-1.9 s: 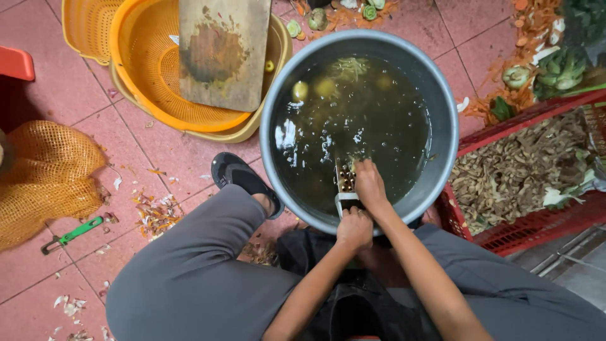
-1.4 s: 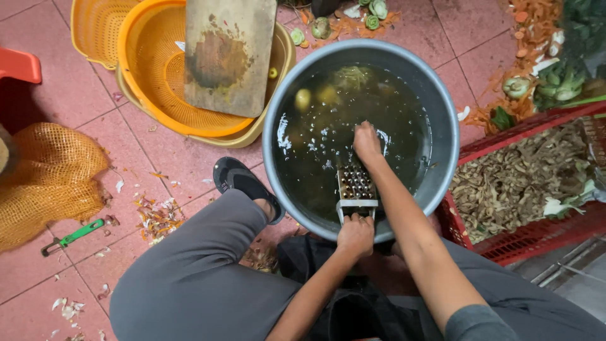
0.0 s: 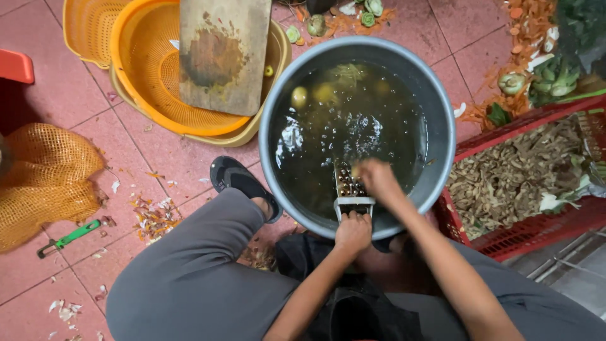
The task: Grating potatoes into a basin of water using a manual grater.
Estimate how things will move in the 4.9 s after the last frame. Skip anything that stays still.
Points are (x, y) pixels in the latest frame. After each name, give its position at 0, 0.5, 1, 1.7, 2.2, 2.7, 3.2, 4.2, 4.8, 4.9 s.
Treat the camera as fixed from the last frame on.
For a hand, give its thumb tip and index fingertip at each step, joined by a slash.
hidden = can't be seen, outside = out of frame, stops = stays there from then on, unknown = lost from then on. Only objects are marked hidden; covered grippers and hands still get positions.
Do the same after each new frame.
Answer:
small potato piece: (356, 171) (352, 171) (355, 131) (355, 137) (356, 141) (354, 150) (352, 160) hidden hidden hidden
large peeled potato: (382, 87) (382, 87) (382, 87) (382, 87) (382, 87) (382, 87) (382, 87) (382, 87) (380, 99) (380, 101)
right hand: (366, 169)/(360, 165) (355, 171)/(349, 165) (358, 139)/(355, 136) (362, 180)/(356, 173) (360, 145)/(356, 143) (360, 193)/(353, 186) (356, 159)/(350, 155) (359, 133)/(356, 128) (377, 98)/(388, 71) (373, 103)/(382, 74)

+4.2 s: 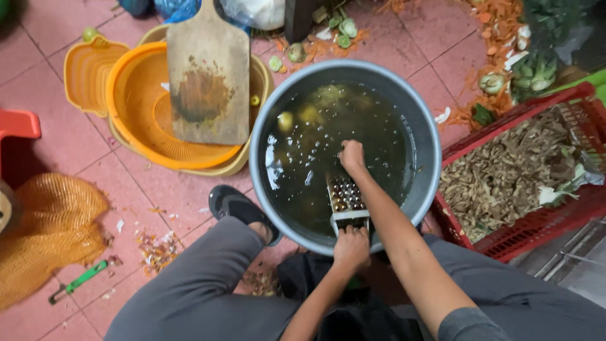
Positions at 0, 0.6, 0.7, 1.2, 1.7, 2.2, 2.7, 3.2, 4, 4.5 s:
metal box grater: (347, 201) (346, 195) (345, 194) (347, 193) (347, 198) (346, 196) (347, 195) (351, 215) stops
large peeled potato: (364, 100) (362, 114) (362, 117) (361, 128) (355, 147) (369, 170) (366, 174) (352, 193) (336, 180) (351, 179)
left hand: (362, 249)/(360, 237) (360, 247)/(358, 235) (360, 246)/(358, 235) (361, 233)/(358, 230) (362, 232)/(359, 228) (363, 229)/(360, 225) (361, 229)/(358, 226) (325, 185)/(324, 181) (325, 165)/(334, 166) (345, 163)/(357, 158)
right hand: (346, 150)/(343, 145) (358, 116)/(365, 90) (354, 121)/(360, 93) (363, 117)/(364, 109) (347, 154)/(357, 136) (384, 162)/(359, 163) (383, 162)/(359, 157) (348, 202)/(350, 166) (266, 90)/(265, 84) (279, 101)/(274, 91)

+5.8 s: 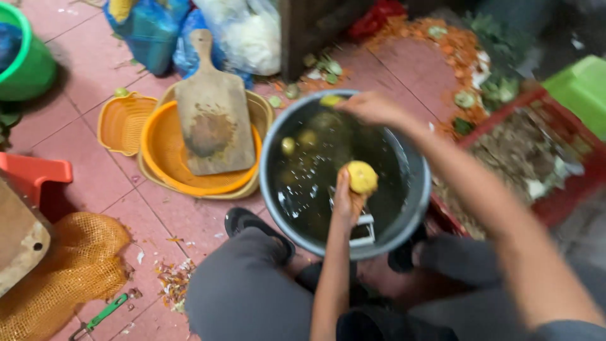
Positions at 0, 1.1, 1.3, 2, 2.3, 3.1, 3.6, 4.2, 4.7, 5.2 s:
large peeled potato: (360, 177) (443, 148) (444, 151) (434, 157) (435, 153) (434, 157) (446, 153) (439, 159) (425, 160) (423, 163)
yellow-handled knife: (331, 100) (487, 139) (485, 139) (471, 140) (488, 154) (484, 158) (528, 176) (484, 144) (476, 144) (468, 144)
left hand: (345, 172)/(356, 166) (436, 129)/(451, 139) (439, 136)/(448, 141) (428, 143)/(438, 150) (426, 136)/(440, 139) (428, 141)/(437, 145) (441, 136)/(450, 141) (434, 145)/(443, 149) (420, 138)/(434, 150) (424, 145)/(431, 152)
right hand: (339, 116)/(350, 114) (461, 173)/(479, 148) (459, 174)/(478, 150) (448, 172)/(455, 160) (473, 174)/(473, 162) (465, 169)/(460, 160) (495, 193)/(472, 192) (456, 176)/(480, 156) (475, 177)/(471, 165) (445, 173)/(460, 157)

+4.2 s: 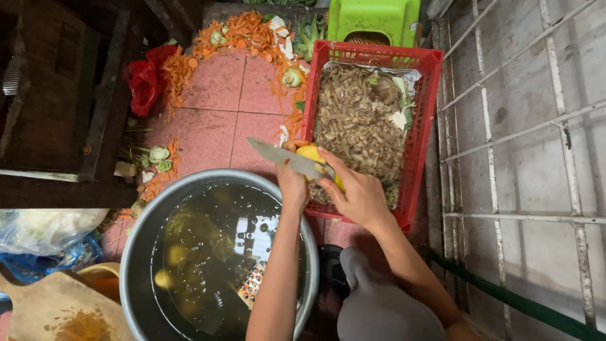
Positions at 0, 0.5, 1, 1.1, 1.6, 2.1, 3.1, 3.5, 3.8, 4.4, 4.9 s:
large peeled potato: (309, 157) (300, 165) (302, 167) (303, 168) (291, 164) (298, 167) (294, 164) (293, 164) (294, 160) (296, 159) (289, 165)
yellow-handled knife: (301, 164) (298, 165) (295, 166) (295, 158) (338, 144) (294, 181) (290, 174) (296, 155) (319, 162) (288, 166) (323, 154)
left hand: (294, 151)/(305, 146) (280, 151)/(300, 150) (289, 153)/(301, 151) (289, 154)/(300, 151) (266, 155)/(294, 151) (278, 156)/(297, 157) (278, 154)/(291, 150) (274, 155)/(288, 152) (274, 151)/(290, 145) (279, 154)/(287, 146) (266, 164)/(276, 154)
right hand: (321, 182)/(326, 147) (341, 161)/(333, 146) (312, 183)/(314, 156) (313, 178)/(316, 156) (351, 157)/(338, 153) (309, 195)/(310, 163) (309, 192)/(308, 162) (313, 180)/(310, 163) (326, 174)/(319, 156) (305, 187)/(306, 159) (329, 166)/(320, 162)

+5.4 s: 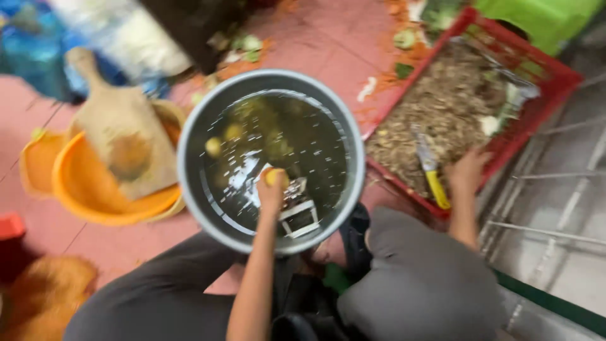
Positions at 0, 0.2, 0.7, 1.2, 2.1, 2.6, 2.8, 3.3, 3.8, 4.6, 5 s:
metal box grater: (296, 207) (296, 207) (296, 207) (269, 222) (275, 208) (272, 206) (273, 212) (276, 211) (274, 209) (269, 212) (269, 214)
large peeled potato: (276, 178) (287, 185) (290, 170) (279, 193) (269, 154) (281, 214) (278, 209) (270, 166) (284, 213) (282, 198) (276, 202)
left hand: (280, 170)/(273, 167) (294, 185)/(276, 175) (297, 188)/(281, 178) (333, 229)/(310, 214) (318, 236)/(314, 232) (325, 241)/(319, 233) (323, 247)/(317, 241) (318, 238)/(314, 234) (321, 238)/(317, 235) (316, 235)/(312, 232) (317, 236)/(311, 232)
right hand: (451, 155)/(475, 149) (456, 87)/(474, 74) (292, 174)/(299, 163) (280, 204)/(272, 183) (269, 166)/(274, 151) (292, 222)/(277, 202) (287, 214)/(272, 197) (276, 171)/(265, 159) (298, 223)/(279, 206) (296, 197)/(275, 186) (287, 207)/(272, 194)

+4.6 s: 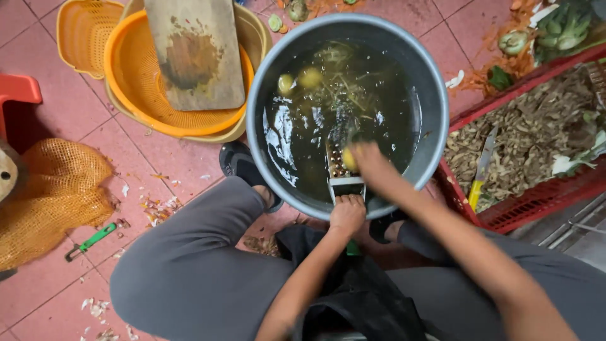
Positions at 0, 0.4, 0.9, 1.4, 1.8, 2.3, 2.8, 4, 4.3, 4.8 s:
large peeled potato: (350, 157) (345, 160) (349, 111) (347, 154) (350, 103) (345, 167) (345, 115) (350, 110) (360, 168) (352, 145)
right hand: (364, 163)/(350, 142) (353, 169)/(346, 149) (359, 126)/(356, 111) (356, 163)/(347, 144) (356, 114)/(351, 101) (356, 177)/(347, 158) (352, 120)/(346, 106) (365, 116)/(357, 101) (368, 175)/(359, 157) (360, 153)/(349, 135)

